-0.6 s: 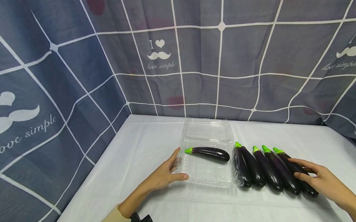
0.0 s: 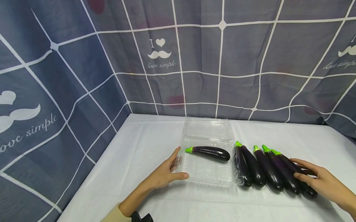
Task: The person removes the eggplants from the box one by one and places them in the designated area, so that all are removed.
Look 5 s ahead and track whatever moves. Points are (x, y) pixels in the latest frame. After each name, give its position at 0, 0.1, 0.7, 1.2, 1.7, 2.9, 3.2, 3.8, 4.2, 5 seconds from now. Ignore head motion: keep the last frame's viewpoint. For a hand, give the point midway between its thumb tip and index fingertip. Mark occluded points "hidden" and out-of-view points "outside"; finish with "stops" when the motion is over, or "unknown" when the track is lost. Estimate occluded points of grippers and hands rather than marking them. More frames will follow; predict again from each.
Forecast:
right hand: (293, 167) (294, 168) (299, 171) (296, 169) (298, 168) (272, 156) (249, 155) (214, 156) (204, 150) (203, 157)

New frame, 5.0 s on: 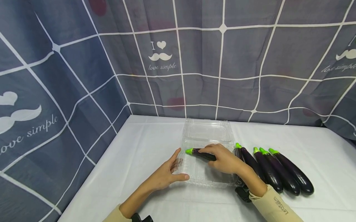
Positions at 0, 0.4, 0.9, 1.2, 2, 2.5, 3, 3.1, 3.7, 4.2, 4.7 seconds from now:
dark purple eggplant with green stem: (209, 156) (207, 161) (207, 160) (206, 158) (208, 151) (212, 148) (234, 146) (239, 149) (283, 157) (317, 165) (315, 169)
right hand: (203, 159) (202, 165) (202, 164) (201, 161) (202, 150) (206, 146) (229, 144) (235, 147) (279, 154) (314, 160) (312, 164)

